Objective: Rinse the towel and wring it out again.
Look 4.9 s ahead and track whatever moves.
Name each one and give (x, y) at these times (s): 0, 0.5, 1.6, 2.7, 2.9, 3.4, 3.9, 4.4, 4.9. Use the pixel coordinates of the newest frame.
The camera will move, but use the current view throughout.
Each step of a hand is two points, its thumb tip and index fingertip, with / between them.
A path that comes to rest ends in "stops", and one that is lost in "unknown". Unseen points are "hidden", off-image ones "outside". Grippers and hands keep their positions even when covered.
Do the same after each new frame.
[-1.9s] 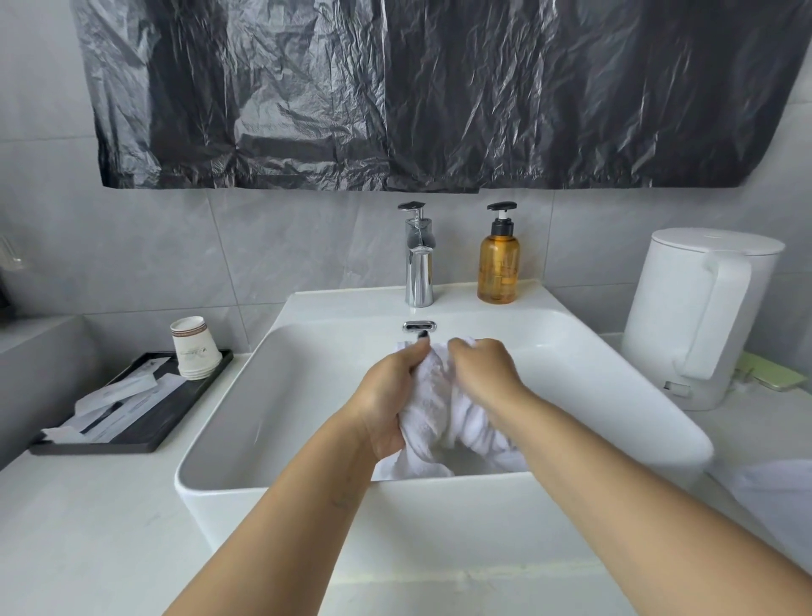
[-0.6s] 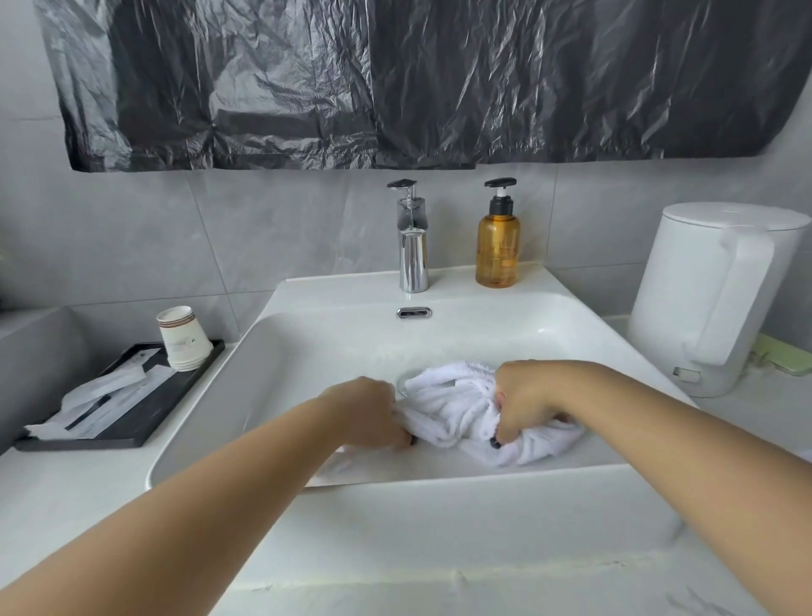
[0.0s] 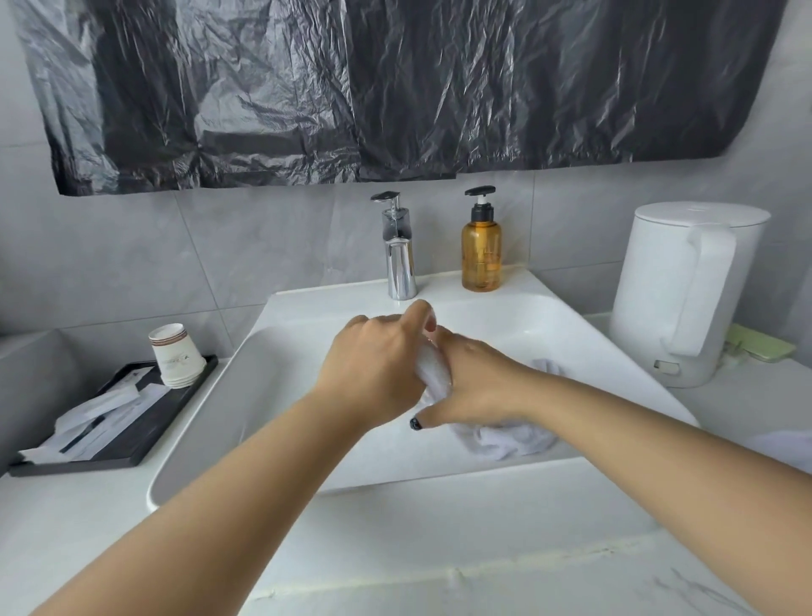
white towel with orange logo: (438, 378) (400, 375) (412, 387) (444, 415) (447, 417) (430, 395) (450, 415) (401, 384) (430, 346)
left hand: (401, 359)/(426, 315) (312, 375)/(315, 353) (441, 389)/(449, 375) (469, 447)/(450, 445) (466, 441)/(450, 434) (455, 425)/(445, 409) (451, 449)/(442, 445) (423, 343)/(419, 348) (468, 324)/(444, 317)
right hand: (408, 421)/(412, 350) (416, 354)/(407, 351) (464, 370)/(400, 313) (467, 434)/(462, 430) (484, 438)/(477, 437) (473, 357)/(408, 344) (469, 408)/(464, 403) (425, 417)/(405, 364) (389, 404)/(390, 392)

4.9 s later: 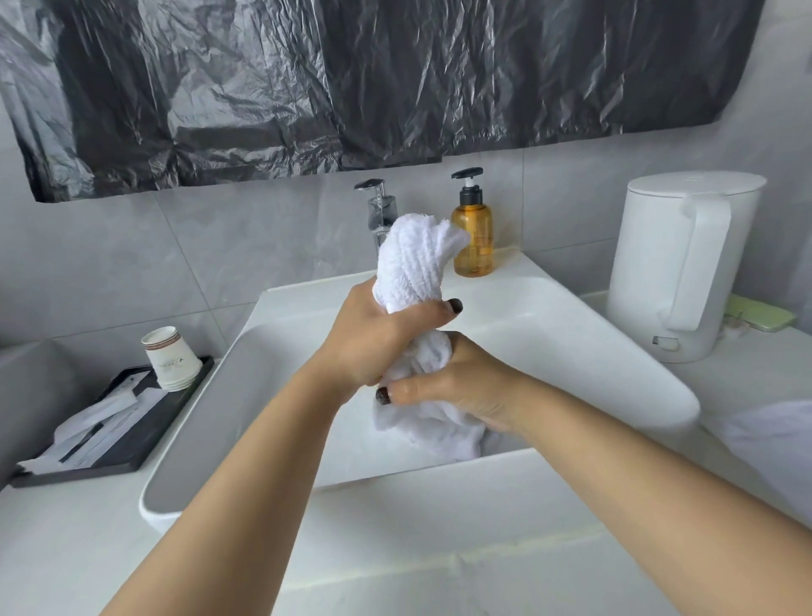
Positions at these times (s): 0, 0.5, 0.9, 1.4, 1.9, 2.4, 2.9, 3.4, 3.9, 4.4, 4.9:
white towel with orange logo: (419, 337) (440, 317) (408, 326) (396, 337) (409, 326) (426, 298) (404, 342) (421, 321) (398, 346) (430, 364) (428, 358)
left hand: (455, 312)/(433, 307) (475, 379)/(477, 345) (454, 388)/(434, 390) (428, 390)/(425, 380) (448, 375)/(433, 377) (419, 339)/(422, 322) (388, 261)/(419, 245) (475, 364)/(448, 294) (436, 379)/(461, 334) (455, 402)/(475, 373) (451, 380)/(436, 358)
right hand: (379, 399)/(381, 386) (388, 309)/(375, 299) (333, 293)/(351, 308) (325, 304)/(361, 314) (331, 272)/(350, 274) (428, 227)/(431, 246) (430, 330)/(449, 283) (412, 304)/(395, 294) (455, 293)/(380, 229) (458, 326)/(441, 315) (464, 333)/(455, 326)

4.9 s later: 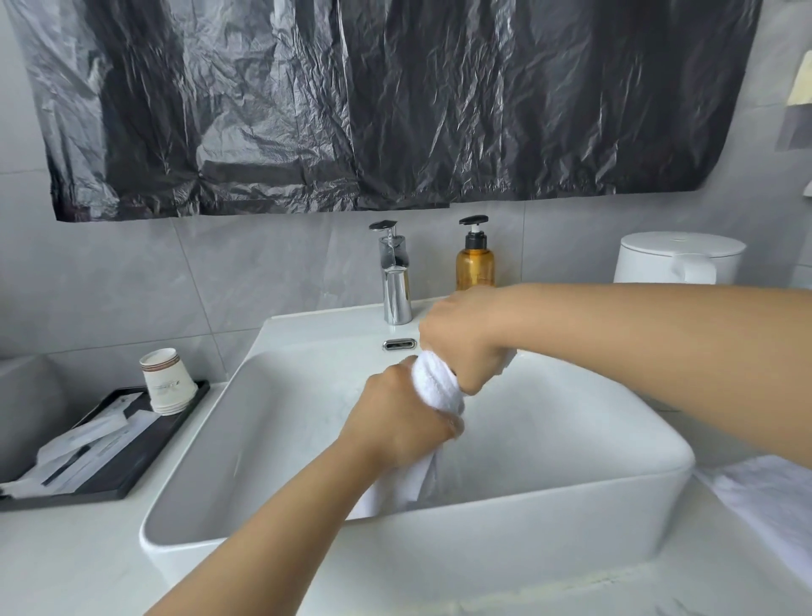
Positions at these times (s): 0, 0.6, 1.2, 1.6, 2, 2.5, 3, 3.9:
white towel with orange logo: (435, 394) (440, 380) (436, 389) (426, 385) (399, 383) (453, 339) (418, 354) (409, 284)
left hand: (457, 417)/(442, 394) (468, 418)/(497, 401) (476, 410)/(468, 402) (460, 401)/(453, 396) (434, 334)/(436, 335) (487, 418)/(486, 386) (474, 455)/(477, 436) (435, 367)/(438, 381)
right hand: (471, 372)/(462, 364) (417, 316)/(405, 296) (392, 317)/(402, 330) (390, 315)/(394, 330) (400, 361)/(378, 366) (433, 366)/(423, 346) (392, 392)/(396, 359) (382, 301)/(402, 271)

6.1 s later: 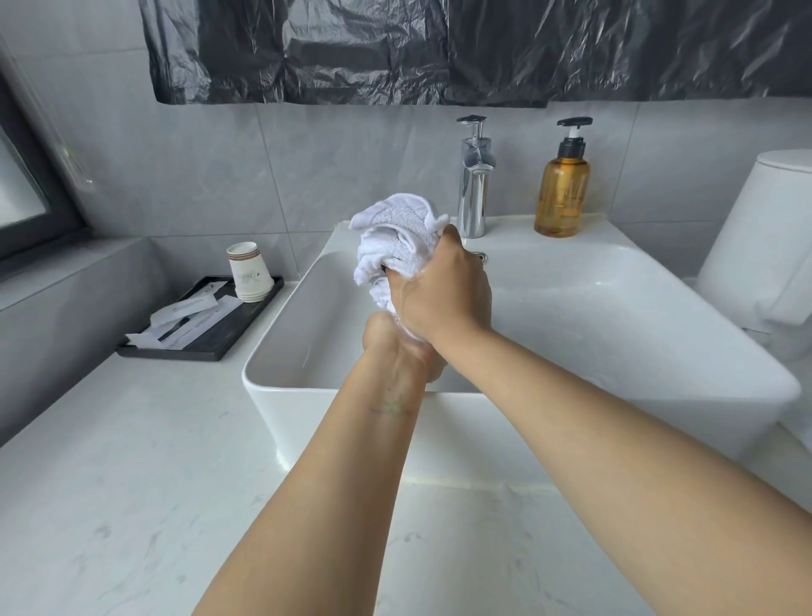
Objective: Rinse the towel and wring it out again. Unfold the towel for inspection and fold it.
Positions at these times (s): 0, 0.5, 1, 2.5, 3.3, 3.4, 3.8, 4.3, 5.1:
white towel with orange logo: (396, 260) (402, 262) (394, 302) (395, 307) (397, 309) (400, 304) (476, 236) (489, 242) (435, 227)
right hand: (389, 263)/(428, 230) (391, 261)/(425, 250) (423, 309)/(402, 289) (473, 114)/(475, 107) (483, 240)/(467, 236) (471, 248)/(458, 239) (503, 228)/(497, 243) (520, 232)/(510, 249) (465, 216)/(460, 225)

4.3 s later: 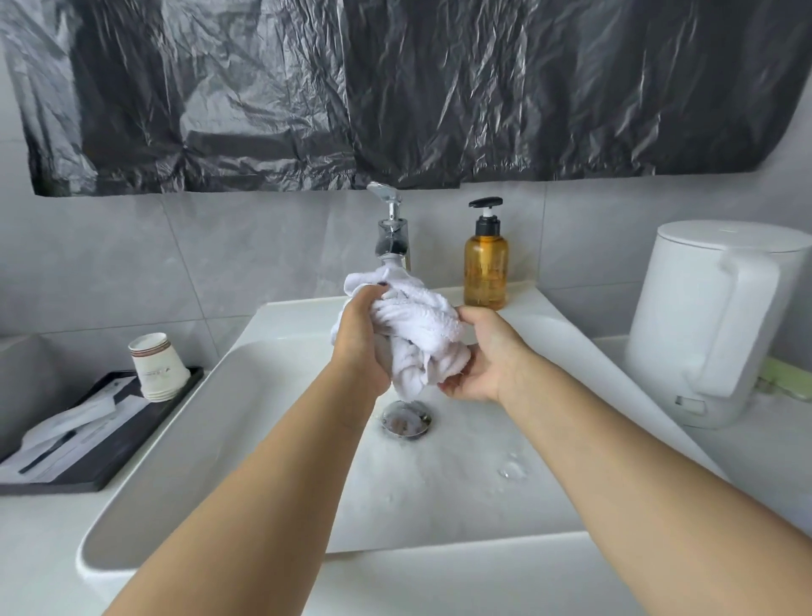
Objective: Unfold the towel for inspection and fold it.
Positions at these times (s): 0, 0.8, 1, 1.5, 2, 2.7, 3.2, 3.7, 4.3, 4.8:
white towel with orange logo: (409, 330) (350, 318) (357, 326) (384, 333) (396, 333) (395, 338) (416, 329) (415, 335) (426, 353) (410, 340)
left hand: (392, 287)/(408, 295) (305, 294)/(314, 287) (308, 300)/(331, 285) (353, 293)/(381, 293) (387, 288)/(398, 300) (383, 287)/(375, 306) (392, 302)/(404, 311) (397, 314)/(389, 317) (420, 312)/(412, 311) (393, 288)/(394, 286)
right hand: (440, 318)/(431, 337) (383, 302)/(377, 314) (398, 315)/(388, 314) (389, 308)/(394, 315) (382, 295)/(373, 313) (381, 295)/(377, 328) (435, 287)/(424, 295) (428, 294)/(426, 303) (428, 290)/(438, 306) (442, 300)/(457, 308)

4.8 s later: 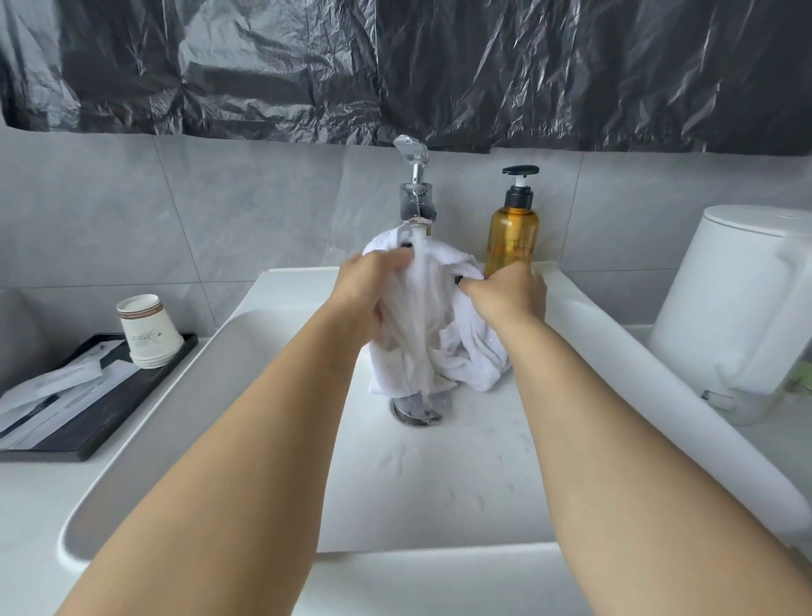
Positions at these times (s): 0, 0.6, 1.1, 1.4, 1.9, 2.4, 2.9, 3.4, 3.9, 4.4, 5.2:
white towel with orange logo: (429, 318) (423, 328) (420, 336) (431, 313) (429, 265) (432, 362) (431, 325) (453, 248) (449, 248) (498, 249) (493, 397)
left hand: (416, 259)/(414, 258) (398, 263)/(396, 262) (328, 267)/(323, 285) (286, 218)/(281, 234) (223, 120)/(222, 123) (274, 274)/(280, 279) (239, 195)/(233, 197) (220, 72)/(219, 50) (212, 45)/(209, 35) (275, 48)/(276, 13) (326, 347)/(344, 349)
right hand: (465, 276)/(480, 286) (477, 263)/(433, 268) (501, 286)/(508, 276) (562, 221)/(579, 215) (608, 103)/(652, 106) (566, 207)/(545, 201) (612, 185)/(590, 156) outside/(682, 5) (688, 26)/(677, 50) outside (630, 316)/(663, 298)

